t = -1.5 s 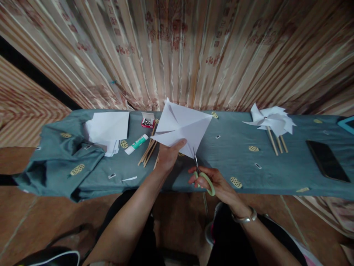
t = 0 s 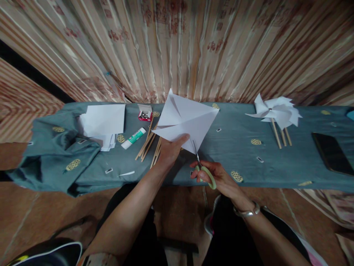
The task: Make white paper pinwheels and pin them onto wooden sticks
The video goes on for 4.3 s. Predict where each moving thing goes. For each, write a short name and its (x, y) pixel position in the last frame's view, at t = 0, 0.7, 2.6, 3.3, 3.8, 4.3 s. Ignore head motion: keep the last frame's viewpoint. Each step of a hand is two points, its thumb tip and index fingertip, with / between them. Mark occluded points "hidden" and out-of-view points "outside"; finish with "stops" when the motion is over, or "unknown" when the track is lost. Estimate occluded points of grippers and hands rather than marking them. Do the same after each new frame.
left hand: (189, 135)/(181, 124) (189, 135)/(180, 125) (188, 136)/(181, 129) (186, 135)/(178, 125) (186, 135)/(179, 126) (188, 139)/(182, 132)

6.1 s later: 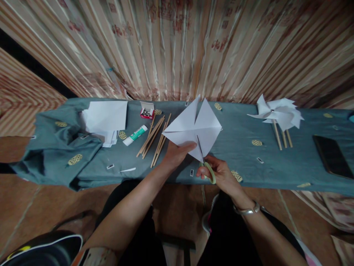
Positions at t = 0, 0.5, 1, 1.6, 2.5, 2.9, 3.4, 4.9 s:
white paper square with diagonal slits: (194, 129) (196, 130) (196, 130) (196, 131) (184, 127) (199, 144) (202, 142) (188, 124)
green-handled scissors: (204, 161) (205, 161) (205, 160) (205, 160) (226, 161) (235, 141) (230, 144) (205, 165)
left hand: (198, 144)/(191, 137) (200, 146)/(194, 142) (200, 146)/(194, 142) (200, 146)/(194, 144) (184, 137)/(181, 131) (196, 155)/(195, 148) (193, 145)/(195, 144) (195, 137)/(189, 126)
right hand: (196, 169)/(194, 166) (197, 169)/(194, 156) (196, 168)/(194, 154) (196, 168)/(194, 155) (220, 166)/(212, 157) (220, 151)/(226, 140) (217, 151)/(221, 141) (202, 170)/(196, 171)

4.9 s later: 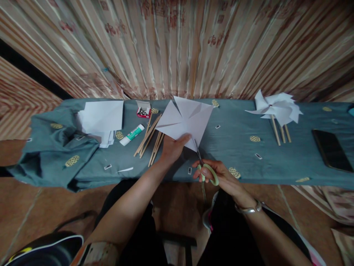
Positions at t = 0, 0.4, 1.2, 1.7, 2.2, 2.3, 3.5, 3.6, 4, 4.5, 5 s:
white paper square with diagonal slits: (184, 122) (185, 123) (184, 122) (183, 122) (184, 122) (182, 123) (190, 127) stops
left hand: (191, 135)/(185, 124) (192, 135)/(186, 126) (192, 135)/(186, 126) (192, 133)/(186, 126) (190, 134)/(182, 125) (188, 134)/(182, 126) (193, 141)/(188, 137) (193, 141)/(189, 138) stops
right hand: (198, 168)/(193, 170) (197, 167)/(193, 170) (198, 167)/(193, 169) (197, 170)/(194, 169) (195, 171)/(194, 169) (195, 172)/(193, 169) (196, 169)/(193, 168) (196, 169)/(194, 168) (194, 170)/(195, 168) (196, 170)/(194, 164) (194, 170)/(192, 157)

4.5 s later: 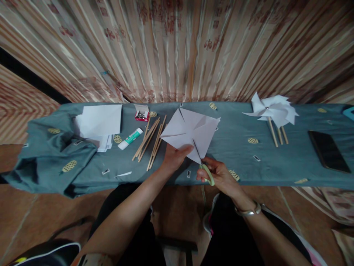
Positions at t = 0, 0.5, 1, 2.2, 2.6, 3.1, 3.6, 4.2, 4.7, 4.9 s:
white paper square with diagonal slits: (190, 132) (189, 132) (191, 134) (192, 135) (191, 134) (181, 130) (200, 145) (196, 148) stops
green-handled scissors: (202, 164) (201, 163) (202, 163) (202, 163) (202, 162) (219, 163) (240, 142) stops
left hand: (194, 146)/(189, 141) (193, 146)/(188, 141) (195, 149)/(189, 143) (196, 150)/(191, 145) (195, 149)/(190, 144) (188, 141)/(183, 130) (203, 157)/(199, 149) (197, 160)/(201, 148) (199, 165)/(200, 150) (198, 166)/(200, 150)
right hand: (195, 173)/(193, 167) (193, 173)/(191, 160) (193, 172)/(192, 162) (194, 172)/(196, 165) (194, 172)/(195, 164) (214, 170)/(213, 160) (238, 148)/(246, 140) (214, 148)/(208, 139) (206, 151)/(200, 141) (212, 147)/(210, 136)

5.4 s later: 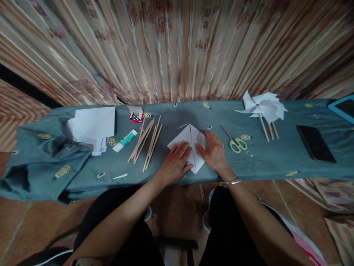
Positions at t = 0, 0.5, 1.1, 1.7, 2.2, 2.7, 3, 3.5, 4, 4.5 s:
green and white glue stick: (126, 140) (126, 140) (126, 140) (126, 140) (126, 140) (126, 141) (126, 141) (167, 154) (223, 147) (233, 136)
white glue stick cap: (117, 148) (117, 148) (117, 148) (117, 148) (117, 148) (117, 148) (118, 149) (156, 161) (161, 147) (164, 138)
left hand: (193, 166)/(191, 150) (182, 166)/(182, 152) (182, 162)/(179, 148) (176, 159)/(173, 149) (174, 160)/(172, 151) (142, 146)/(141, 135) (124, 148)/(122, 140) (166, 161)/(168, 156) (178, 158)/(177, 155) (166, 141)/(167, 132)
right hand: (197, 144)/(203, 132) (195, 144)/(203, 130) (184, 143)/(195, 130) (189, 144)/(196, 130) (189, 144)/(195, 131) (192, 141)/(197, 129) (192, 140)/(198, 128) (179, 160)/(177, 150) (228, 140)/(220, 143) (241, 128)/(231, 131)

